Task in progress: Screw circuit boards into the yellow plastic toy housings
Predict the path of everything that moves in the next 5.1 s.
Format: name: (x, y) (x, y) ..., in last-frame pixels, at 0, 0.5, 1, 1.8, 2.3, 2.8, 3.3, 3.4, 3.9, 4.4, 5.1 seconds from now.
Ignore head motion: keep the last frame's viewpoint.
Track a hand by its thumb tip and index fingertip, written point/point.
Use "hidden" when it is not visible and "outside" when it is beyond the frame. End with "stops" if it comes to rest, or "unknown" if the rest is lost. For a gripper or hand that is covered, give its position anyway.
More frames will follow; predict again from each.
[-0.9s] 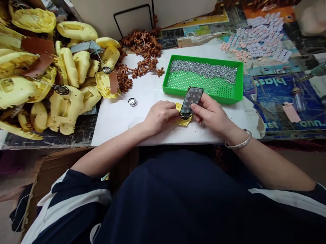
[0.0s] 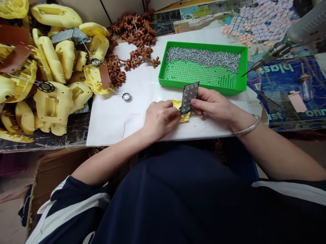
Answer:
grey and brown circuit board: (190, 98) (183, 98) (179, 99) (177, 101) (176, 103) (173, 105) (171, 112) (170, 114) stops
yellow toy housing: (179, 113) (179, 113) (179, 113) (179, 114) (178, 115) (173, 115) (170, 116) stops
left hand: (178, 113)/(176, 117) (178, 113)/(174, 116) (178, 113)/(174, 116) (181, 120)/(175, 117) (180, 120)/(176, 116) (167, 122)/(167, 116) (166, 126)/(157, 96) stops
right hand: (187, 100)/(185, 101) (181, 104)/(185, 100) (178, 102)/(176, 100) (176, 102)/(171, 102) (176, 104)/(163, 100) (174, 103)/(171, 104) (171, 107)/(165, 106) (171, 107)/(162, 106) (169, 109)/(160, 110) stops

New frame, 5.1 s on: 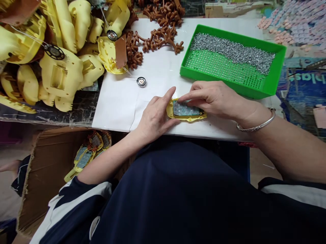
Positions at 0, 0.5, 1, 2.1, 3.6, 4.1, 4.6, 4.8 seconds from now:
grey and brown circuit board: (186, 109) (194, 109) stops
yellow toy housing: (186, 112) (192, 112) (195, 109) stops
left hand: (181, 119)/(177, 87) (196, 118)/(192, 109) (194, 116)/(197, 111) (194, 114)/(197, 111) (194, 113)/(194, 112) stops
right hand: (185, 102)/(175, 102) (189, 100)/(179, 91) unknown

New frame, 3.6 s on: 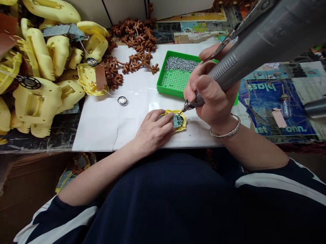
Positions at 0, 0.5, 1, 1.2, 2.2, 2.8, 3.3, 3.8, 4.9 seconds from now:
grey and brown circuit board: (173, 121) (172, 121) (175, 124) (175, 122) (174, 114) (174, 117) (170, 123) (194, 117) (179, 120)
yellow toy housing: (173, 123) (172, 122) (174, 126) (175, 124) (174, 113) (173, 117) (172, 125) (198, 119) (178, 123)
grey electric screwdriver: (250, 54) (244, 55) (267, 28) (268, 34) (231, 74) (229, 68) outside outside (281, 51)
left hand: (172, 126)/(173, 124) (172, 127)/(174, 125) (172, 127)/(173, 124) (173, 127)/(173, 125) (174, 126)/(174, 123) (174, 126)/(173, 124) (160, 128)/(163, 119) (176, 124)/(175, 120) (171, 130)/(174, 117)
right hand: (193, 80)/(204, 63) (189, 81)/(195, 85) (186, 83)/(194, 73) (197, 77)/(207, 56) (185, 80)/(198, 78) (187, 83)/(196, 73) outside (263, 33)/(284, 22) (236, 41)/(220, 39)

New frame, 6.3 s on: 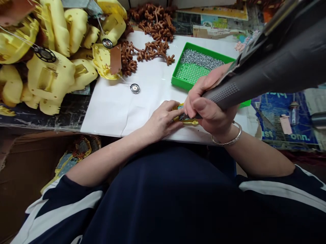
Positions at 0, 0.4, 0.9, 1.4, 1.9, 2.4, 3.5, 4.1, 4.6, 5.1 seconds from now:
grey and brown circuit board: hidden (180, 113) (172, 110) (172, 110) (172, 110) (175, 116) (175, 115) (173, 115) (58, 145) hidden
yellow toy housing: (187, 121) (181, 115) (173, 113) (173, 113) (173, 113) (175, 117) (175, 116) (173, 116) (57, 149) hidden
brown plastic antlers: hidden hidden hidden (146, 40) (191, 111) (194, 116) (189, 119) (188, 120) (89, 138) hidden
left hand: (184, 123)/(188, 112) (170, 125)/(174, 113) (142, 45)/(144, 51) (149, 39)/(150, 47) (184, 129)/(192, 127) (176, 125)/(177, 114) (177, 125)/(177, 115) (177, 126)/(177, 114) (74, 155)/(80, 131) (102, 154)/(96, 150)

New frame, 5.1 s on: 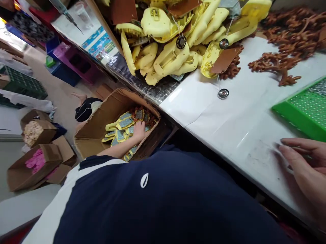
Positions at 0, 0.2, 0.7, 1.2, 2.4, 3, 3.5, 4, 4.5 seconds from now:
yellow toy housing: (211, 61) (211, 61) (211, 61) (211, 61) (239, 122) (251, 124) (241, 128) stops
grey and brown circuit board: (225, 60) (225, 60) (225, 60) (225, 60) (256, 120) (264, 114) (238, 101) (234, 103) (236, 110)
small round speaker: (223, 94) (223, 94) (223, 94) (237, 92) hidden (291, 155) (265, 112) (263, 123) (248, 129)
left hand: (149, 130)/(146, 124) (149, 124)/(147, 119) (190, 80)/(199, 69) (202, 63)/(221, 48) (262, 111)/(273, 107) (275, 109)/(272, 93) (241, 105)/(233, 88) (237, 102)/(231, 89) (233, 111)/(229, 97)
right hand: (275, 144)/(277, 144) (278, 144)/(282, 146) (221, 101)/(226, 90) (234, 94)/(232, 92) (299, 172)/(280, 163) (296, 156)/(286, 154) (269, 114)/(260, 112) (267, 128)/(260, 126) (255, 130)/(246, 127)

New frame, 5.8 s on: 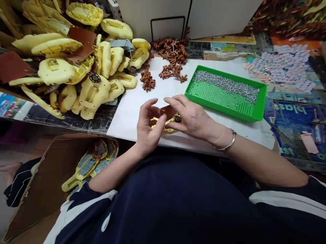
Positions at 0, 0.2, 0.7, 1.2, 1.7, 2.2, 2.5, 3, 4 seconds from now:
yellow toy housing: (164, 125) (164, 125) (174, 120) (171, 120) (174, 122) (170, 121) stops
grey and brown circuit board: (166, 113) (175, 110) (191, 107) (193, 110) (186, 111) (183, 110) (181, 109) (179, 110) (177, 111)
left hand: (168, 117)/(160, 102) (169, 115)/(162, 100) (173, 116)/(172, 109) (177, 123)/(175, 123) (175, 121)/(174, 125) (174, 127)/(176, 124) stops
right hand: (165, 121)/(162, 101) (172, 118)/(166, 98) (190, 112)/(193, 108) (194, 113)/(197, 104) (191, 112)/(179, 100) (182, 113)/(178, 95) (181, 113)/(177, 92) (180, 114)/(173, 97) (178, 111)/(169, 99)

